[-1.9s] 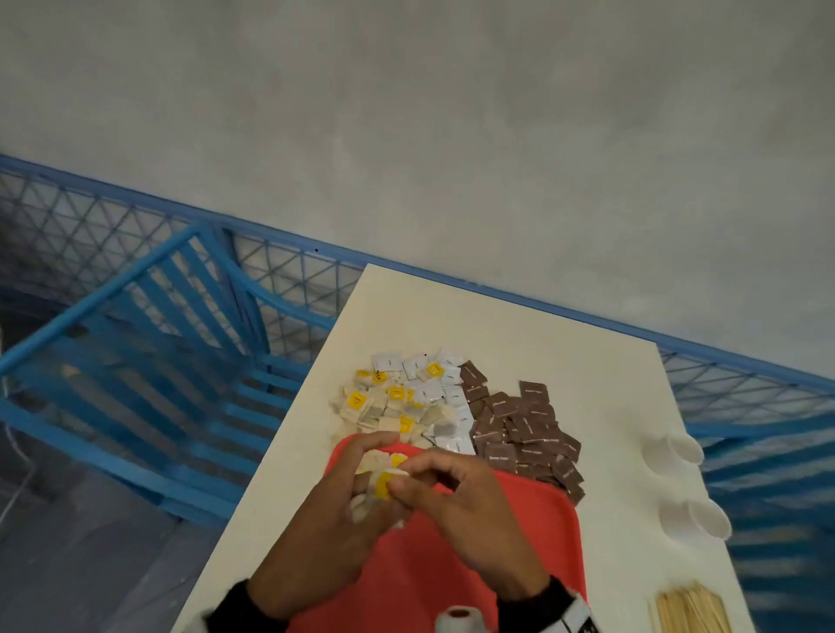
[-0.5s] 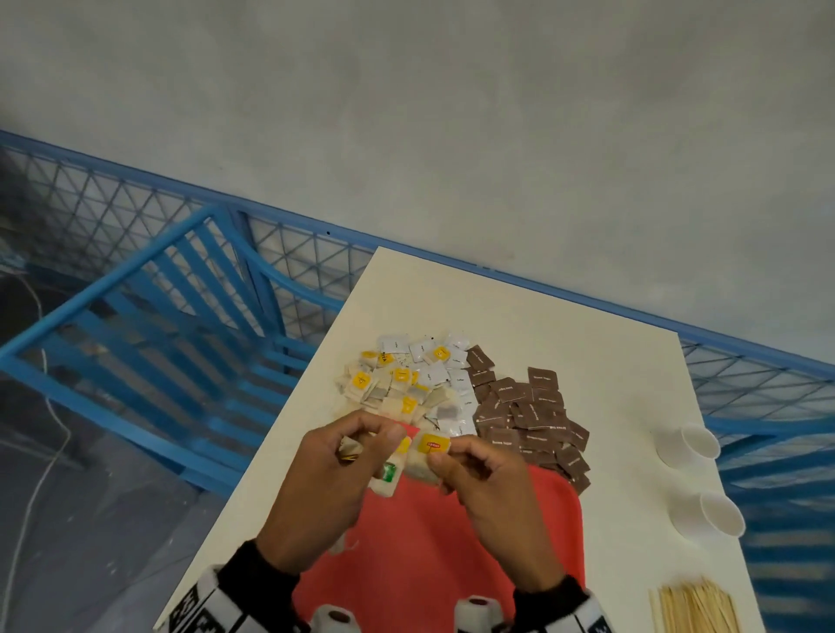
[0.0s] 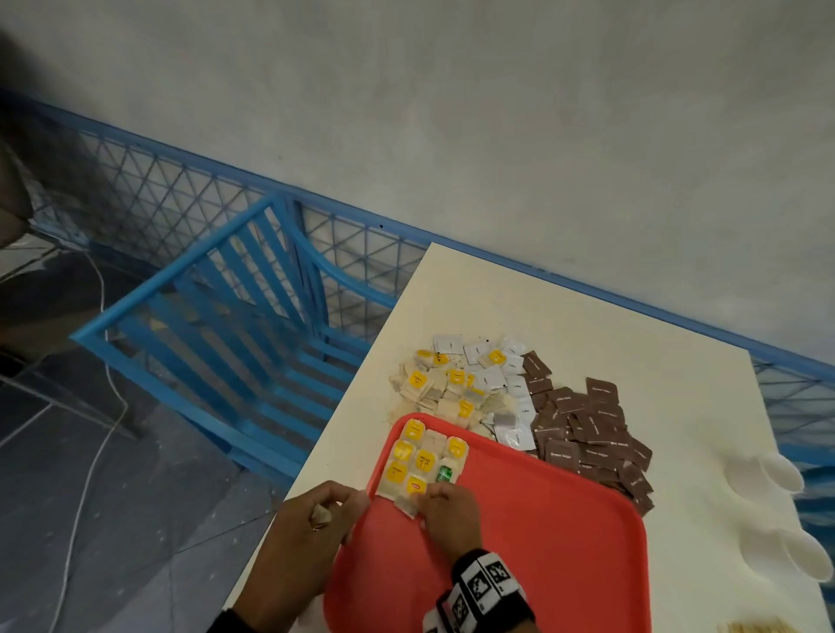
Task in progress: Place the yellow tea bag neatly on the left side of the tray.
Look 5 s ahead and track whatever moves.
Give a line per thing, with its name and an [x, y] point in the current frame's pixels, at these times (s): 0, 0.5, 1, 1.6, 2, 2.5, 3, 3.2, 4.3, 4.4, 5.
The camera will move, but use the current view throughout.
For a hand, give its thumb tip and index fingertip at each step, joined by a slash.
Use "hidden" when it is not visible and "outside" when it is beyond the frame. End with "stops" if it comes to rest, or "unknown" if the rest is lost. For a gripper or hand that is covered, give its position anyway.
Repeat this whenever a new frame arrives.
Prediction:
yellow-tagged tea bag: hidden hidden hidden [593, 519] [605, 510] [559, 463] [490, 470] [453, 515] hidden hidden hidden
yellow-tagged tea bag: hidden hidden hidden hidden hidden [495, 468] [427, 464] [373, 467] [448, 485] [498, 463] [618, 498]
left hand: [363, 490]/[367, 513] [317, 446]/[362, 484] [384, 403]/[424, 426] [594, 512]/[591, 506] [606, 509]/[587, 496] [553, 463]/[543, 470] [471, 446]/[475, 448] [402, 453]/[412, 461] [437, 437]/[481, 470] [459, 439]/[490, 473] [605, 501]/[599, 505]
right hand: [423, 506]/[423, 518] [411, 484]/[431, 492] [445, 528]/[433, 504] [589, 514]/[585, 516] [604, 493]/[597, 480] [618, 474]/[582, 503] [497, 476]/[496, 482] [454, 524]/[464, 540] [449, 495]/[447, 482] [497, 472]/[498, 478] [598, 509]/[596, 519]

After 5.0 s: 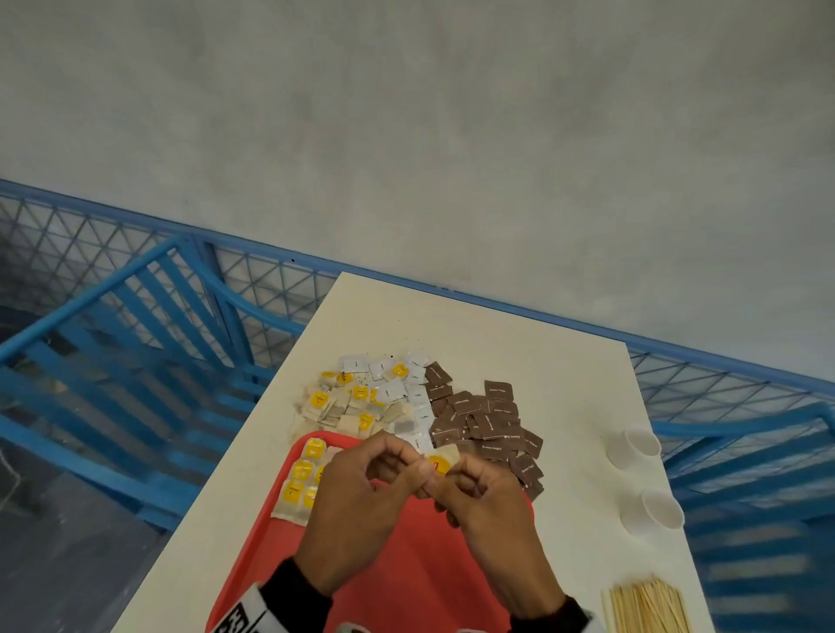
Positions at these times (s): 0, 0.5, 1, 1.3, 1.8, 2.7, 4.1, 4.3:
yellow-tagged tea bag: [441, 462] [426, 467] [416, 447] [408, 428] [342, 446] [279, 521] stops
left hand: [429, 466]/[424, 470] [430, 451]/[420, 458] [415, 432]/[411, 412] [399, 455]/[398, 421] [339, 449]/[338, 457] [213, 482]/[216, 492] [324, 405]/[305, 383] [323, 413]/[312, 390]
right hand: [424, 475]/[426, 485] [429, 471]/[426, 468] [431, 453]/[430, 439] [420, 430]/[417, 431] [345, 461]/[349, 470] [277, 528]/[291, 537] [366, 423]/[365, 415] [376, 411]/[372, 406]

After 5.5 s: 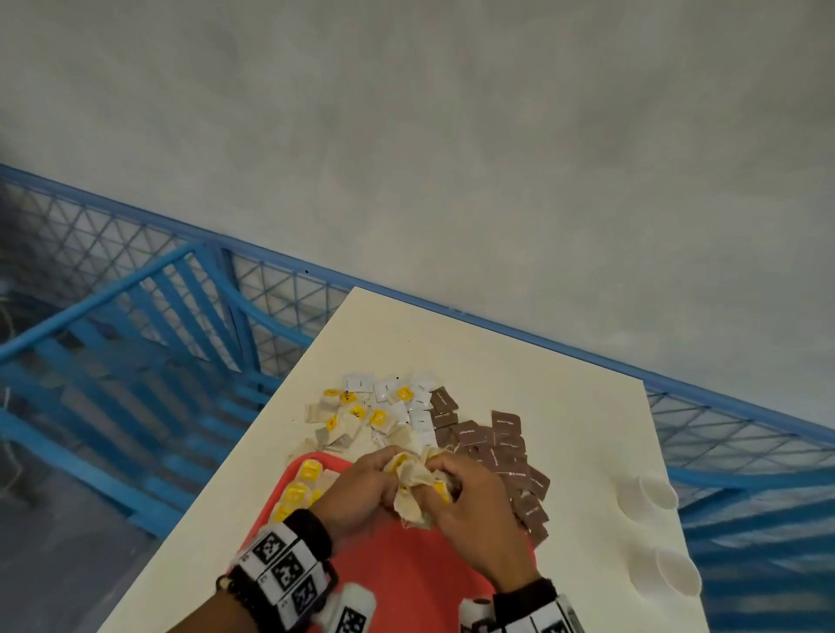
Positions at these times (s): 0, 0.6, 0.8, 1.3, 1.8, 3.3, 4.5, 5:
bunch of tea bags: [417, 486] [400, 531] [405, 524] [306, 522] [251, 542] [336, 478] [233, 496] [128, 551]
yellow-tagged tea bag: hidden [440, 480] [426, 496] [397, 528] [393, 529] [401, 474] [292, 482] [280, 565]
left hand: [396, 506]/[420, 475] [427, 488]/[446, 507] [433, 496]/[444, 503] [321, 489]/[332, 480] [295, 526]/[276, 522] [388, 483]/[390, 455] [279, 492]/[268, 500] [177, 513]/[180, 528]
right hand: [416, 487]/[420, 484] [407, 535]/[398, 520] [442, 496]/[454, 494] [434, 550]/[440, 568] [400, 531]/[406, 525] [406, 469]/[401, 470] [303, 473]/[301, 475] [287, 574]/[299, 562]

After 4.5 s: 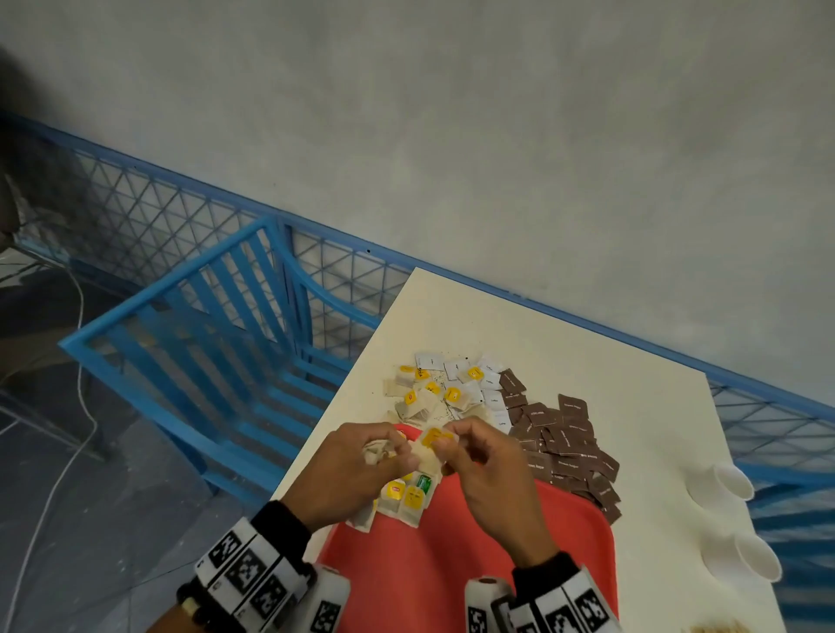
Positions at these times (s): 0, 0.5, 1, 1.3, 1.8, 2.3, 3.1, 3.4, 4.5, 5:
bunch of tea bags: [377, 456] [284, 498] [304, 482] [361, 474] [478, 508] [505, 476] [434, 446] [400, 445] [376, 523] [401, 539]
yellow-tagged tea bag: [431, 446] [382, 524] [382, 515] stops
yellow-tagged tea bag: hidden hidden hidden hidden [530, 476] [574, 466] [477, 442] [455, 451] [406, 526] [410, 521]
left hand: [420, 455]/[409, 462] [326, 468]/[323, 482] [331, 437]/[342, 464] [376, 412]/[398, 437] [519, 477]/[515, 490] [544, 471]/[547, 464] [472, 436]/[470, 441] [444, 435]/[439, 433] [382, 525]/[397, 510] [429, 555]/[419, 557]
right hand: [437, 439]/[435, 442] [386, 532]/[399, 522] [377, 531]/[391, 531] [401, 473]/[409, 475] [536, 464]/[533, 484] [586, 460]/[577, 474] [490, 452]/[487, 455] [459, 458]/[459, 457] [419, 529]/[437, 528] [431, 627]/[454, 612]

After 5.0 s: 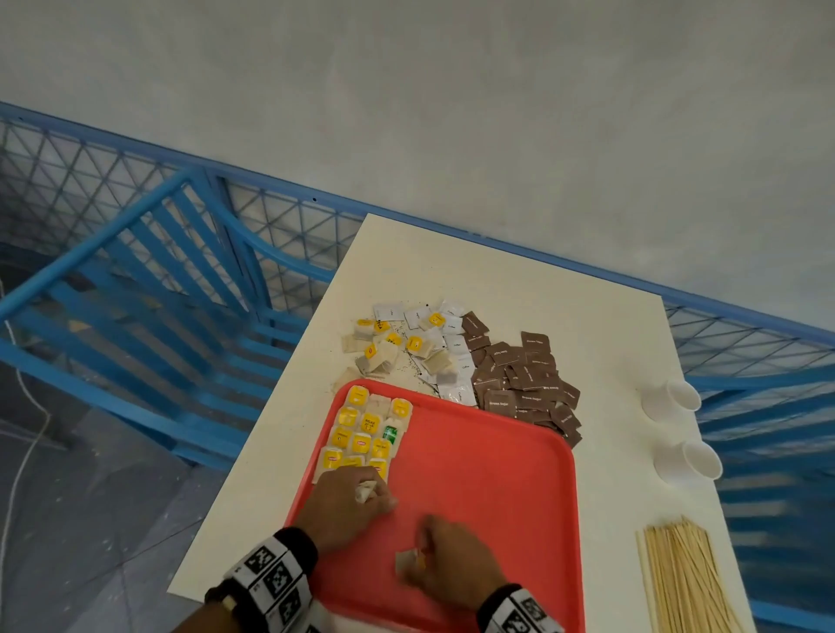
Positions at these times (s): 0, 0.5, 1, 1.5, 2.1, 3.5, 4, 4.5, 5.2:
bunch of tea bags: [367, 492] [452, 502] [457, 459] [390, 419] [245, 461] [313, 464] [436, 479] [435, 457] [478, 417]
yellow-tagged tea bag: [408, 564] [475, 497] [493, 447] [441, 419] [353, 494] hidden [321, 488] stops
yellow-tagged tea bag: hidden hidden hidden hidden hidden hidden [472, 458] [599, 415] [538, 417]
left hand: [395, 502]/[386, 505] [498, 533]/[482, 488] [507, 471]/[493, 471] [434, 417]/[426, 426] [281, 424]/[284, 438] [329, 391]/[362, 417] [478, 446]/[476, 451] [472, 414]/[470, 434] [528, 424]/[522, 420]
right hand: [403, 566]/[425, 549] [493, 483]/[481, 477] [499, 435]/[499, 442] [455, 425]/[452, 434] [362, 499]/[380, 517] [350, 460]/[338, 471] [512, 404]/[481, 404] [652, 377]/[590, 362] [611, 353]/[584, 331]

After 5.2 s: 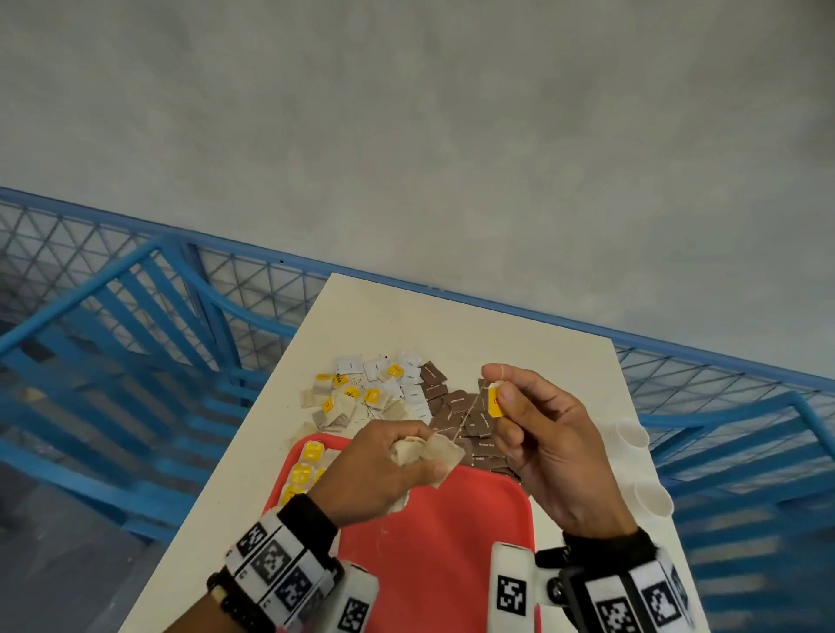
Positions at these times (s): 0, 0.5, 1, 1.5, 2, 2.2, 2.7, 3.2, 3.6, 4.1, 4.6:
bunch of tea bags: [404, 462] [366, 465] [306, 510] [291, 506] [228, 488] [190, 522] [171, 535] [229, 532] [332, 538] [376, 512] [366, 451]
yellow-tagged tea bag: [441, 456] [403, 453] [337, 498] [331, 499] [304, 492] [298, 564] [285, 565] [263, 562] hidden hidden hidden
yellow-tagged tea bag: hidden hidden hidden hidden hidden hidden hidden hidden [348, 497] [440, 456] [411, 436]
left hand: [451, 466]/[447, 462] [411, 453]/[409, 459] [347, 496]/[338, 495] [336, 483]/[336, 492] [271, 473]/[272, 477] [229, 501]/[232, 506] [210, 503]/[218, 515] [239, 458]/[281, 478] [349, 461]/[390, 464] [421, 485]/[423, 496] [412, 422]/[403, 437]
right hand: [503, 392]/[481, 374] [452, 394]/[443, 374] [353, 481]/[353, 471] [344, 479]/[357, 461] [318, 483]/[324, 488] [313, 564]/[311, 579] [293, 559]/[313, 551] [297, 492]/[311, 508] [354, 495]/[355, 506] [456, 444]/[459, 450] [425, 429]/[423, 427]

